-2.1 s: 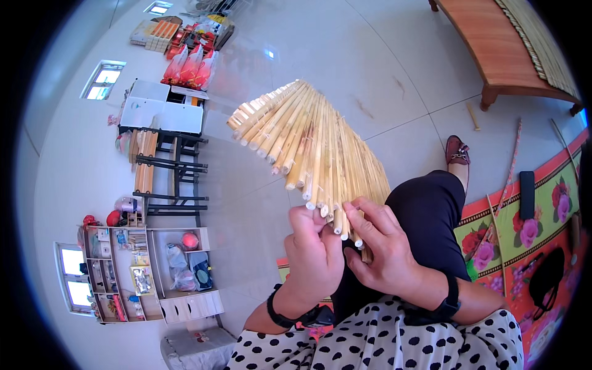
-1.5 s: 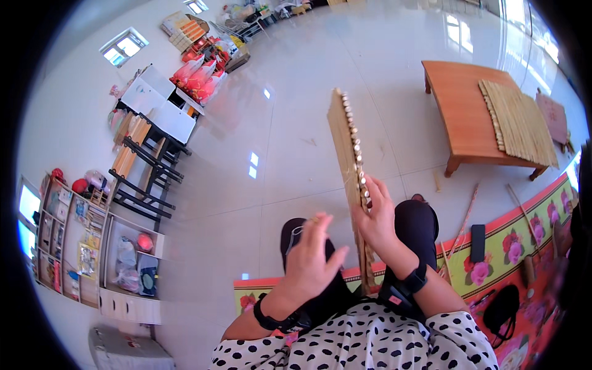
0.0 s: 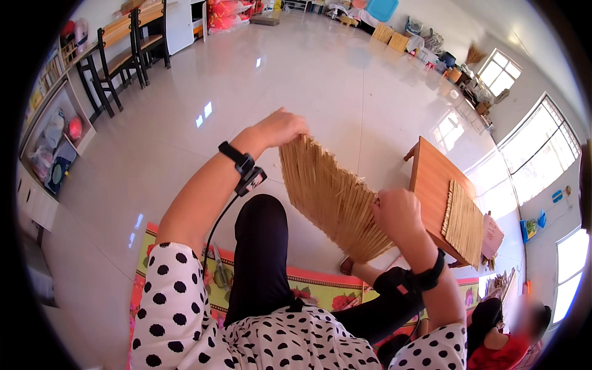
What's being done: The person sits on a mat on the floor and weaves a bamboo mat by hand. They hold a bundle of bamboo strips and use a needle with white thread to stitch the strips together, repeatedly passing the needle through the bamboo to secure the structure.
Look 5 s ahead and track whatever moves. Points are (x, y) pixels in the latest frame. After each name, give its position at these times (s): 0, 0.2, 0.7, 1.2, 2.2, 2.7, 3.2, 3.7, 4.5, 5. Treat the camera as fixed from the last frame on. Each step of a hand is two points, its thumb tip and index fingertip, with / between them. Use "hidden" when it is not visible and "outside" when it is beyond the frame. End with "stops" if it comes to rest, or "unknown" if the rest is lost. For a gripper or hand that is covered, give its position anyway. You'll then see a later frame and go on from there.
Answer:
large two-layer bamboo stick mat: (331, 196) (323, 194) (334, 217) (342, 213) (341, 208) (341, 204) (343, 203) (345, 203) (329, 194) (325, 195)
needle with white thread: hidden hidden (327, 267) (327, 263) (310, 256) (331, 268) (255, 244) (320, 265) (302, 233) (332, 263)
left hand: (296, 135)/(301, 137) (323, 133)/(323, 137) (356, 188)/(351, 189) (350, 221)/(352, 217) (297, 248)/(295, 247) (331, 268)/(327, 268) (164, 169)/(160, 155) (313, 267)/(312, 265) (317, 249)/(296, 248) (339, 253)/(313, 266)
right hand: (372, 206)/(384, 207) (362, 238)/(374, 242) (330, 285)/(345, 270) (339, 266)/(343, 269) (338, 273)/(345, 264) (337, 270)/(345, 261) (335, 272)/(345, 262) (328, 287)/(344, 262) (324, 293)/(333, 269) (320, 287)/(333, 274)

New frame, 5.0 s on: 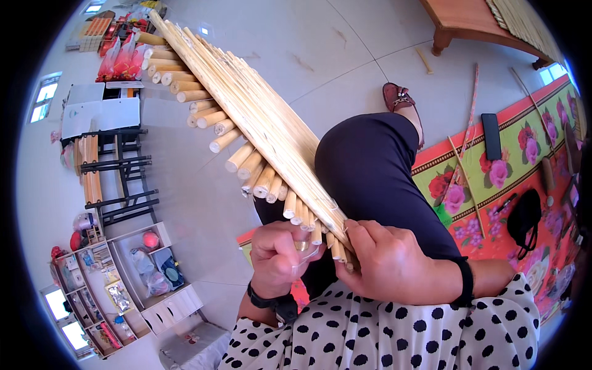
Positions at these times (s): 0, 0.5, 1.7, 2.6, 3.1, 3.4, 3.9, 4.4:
large two-layer bamboo stick mat: (261, 139) (262, 135) (261, 134) (255, 136) (256, 138) (252, 135) (252, 134) (282, 133)
needle with white thread: (307, 257) (273, 241) (282, 256) (311, 257) hidden hidden hidden (301, 226)
left hand: (280, 267)/(292, 267) (236, 236)/(262, 248) (280, 261)/(297, 258) (309, 258)/(308, 265) (267, 230)/(281, 210) (270, 230)/(278, 205) (278, 230)/(284, 214) (276, 228)/(292, 218)
right hand: (340, 263)/(352, 234) (339, 268)/(352, 225) (344, 264)/(348, 219) (350, 263)/(352, 226) (345, 278)/(346, 215) (348, 274)/(335, 223) (346, 276)/(333, 222) (360, 256)/(347, 207)

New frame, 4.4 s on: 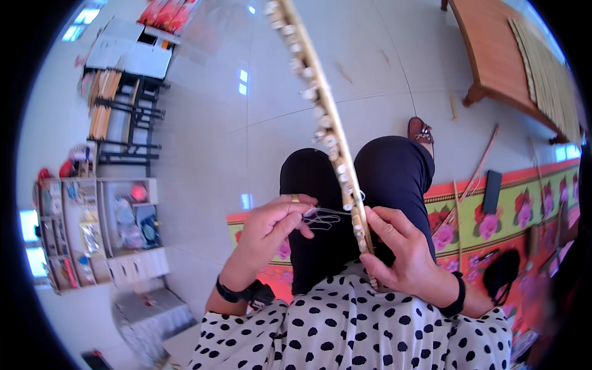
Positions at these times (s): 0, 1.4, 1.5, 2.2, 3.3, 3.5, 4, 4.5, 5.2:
large two-layer bamboo stick mat: (331, 129) (364, 121) (364, 120) (367, 118) (353, 116) (349, 120) (344, 116) (326, 108) (326, 111)
needle with white thread: (319, 216) (358, 206) (364, 208) (366, 211) (366, 214) (370, 213) (342, 213) (321, 220) (317, 219)
left hand: (296, 211)/(312, 207) (349, 213)/(347, 205) (350, 217)/(354, 206) (352, 220)/(359, 206) (351, 223)/(356, 211) (358, 218)/(360, 209) (327, 217)/(330, 213) (314, 218)/(317, 215) (313, 219)/(314, 216)
right hand: (365, 256)/(368, 210) (404, 219)/(413, 204) (400, 220)/(411, 205) (398, 222)/(409, 211) (385, 225)/(395, 206) (379, 229)/(387, 203) (361, 250)/(374, 208) (349, 261)/(365, 211) (350, 260)/(363, 212)

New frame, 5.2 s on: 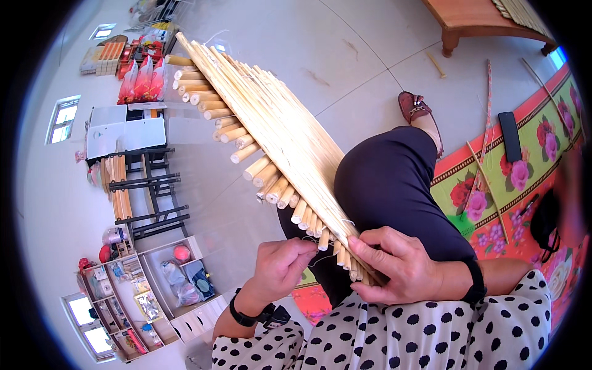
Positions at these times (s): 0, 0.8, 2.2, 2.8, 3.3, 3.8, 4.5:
large two-layer bamboo stick mat: (282, 148) (277, 153) (255, 187) (258, 190) (271, 208) (253, 218) (281, 206)
needle with white thread: (318, 250) (314, 255) hidden hidden hidden hidden (296, 268)
left hand: (314, 250)/(313, 248) (314, 248)/(315, 248) (279, 265)/(288, 256) (285, 271)/(287, 252) (273, 280)/(270, 263) (267, 307)/(254, 285) (298, 254)/(299, 236)
right hand: (358, 282)/(351, 237) (354, 286)/(346, 241) (325, 307)/(313, 254) (328, 306)/(311, 264) (300, 318)/(280, 282) (304, 335)/(288, 316) (329, 288)/(312, 248)

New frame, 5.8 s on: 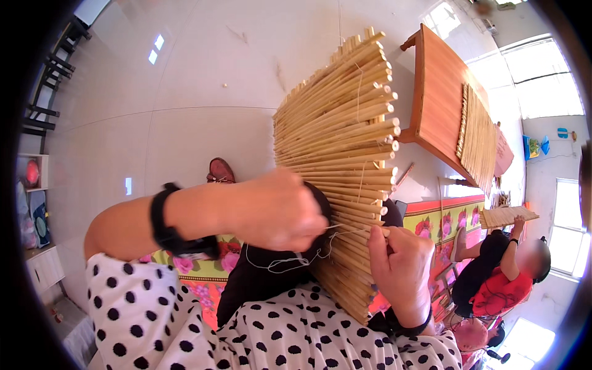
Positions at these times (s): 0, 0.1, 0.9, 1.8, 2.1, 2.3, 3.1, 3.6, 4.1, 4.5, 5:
large two-layer bamboo stick mat: (340, 157) (349, 158) (338, 156) (342, 157) (341, 158) (341, 157) (337, 161) (345, 172) (350, 178) (349, 166) (343, 162)
needle with white thread: (331, 228) (311, 221) (350, 227) (355, 229) (354, 229) (354, 229) (360, 230) (321, 217) (290, 216) (285, 230) (296, 232)
left hand: (308, 236)/(295, 227) (285, 230)/(273, 222) (325, 235)/(325, 228) (325, 239)/(341, 224) (324, 239)/(341, 224) (324, 240)/(339, 225) (328, 241)/(337, 229) (308, 216)/(309, 212) (276, 221)/(282, 218) (273, 227)/(283, 224) (289, 231)/(299, 226)
right hand: (370, 232)/(380, 250) (376, 234)/(385, 247) (377, 240)/(384, 226) (377, 242)/(385, 229) (376, 242)/(384, 229) (376, 242)/(384, 229) (372, 238)/(378, 229) (343, 257)/(359, 226) (320, 281)/(344, 228) (322, 292)/(343, 233) (321, 297)/(342, 236)

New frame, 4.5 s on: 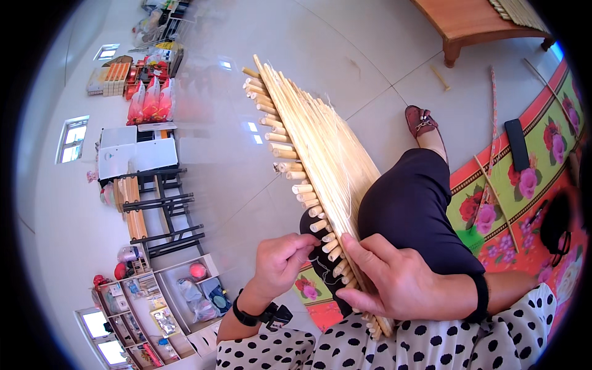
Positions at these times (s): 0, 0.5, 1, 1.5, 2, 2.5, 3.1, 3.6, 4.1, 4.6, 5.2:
large two-layer bamboo stick mat: (322, 176) (322, 173) (322, 172) (323, 173) (336, 173) (336, 174) (337, 175) (336, 174) (327, 175) (329, 178) (322, 176)
needle with white thread: (322, 244) (322, 245) (331, 245) (352, 235) (331, 237) (350, 232) (350, 232) (349, 233) (353, 230) (336, 237) (325, 244)
left hand: (309, 246)/(315, 241) (316, 246)/(321, 240) (327, 241)/(318, 238) (338, 240)/(323, 237) (319, 242)/(311, 238) (339, 245)/(339, 229) (340, 242)/(338, 230) (338, 242)/(337, 231) (339, 240)/(340, 235) (320, 246)/(326, 238) (314, 247)/(320, 243)
right hand: (342, 294)/(349, 236) (343, 298)/(347, 239) (348, 293)/(357, 235) (346, 242)/(375, 255) (376, 243)/(383, 220) (377, 265)/(395, 216) (378, 265)/(395, 217) (379, 265)/(390, 217) (373, 265)/(373, 220) (370, 275)/(363, 232) (366, 286)/(354, 238)

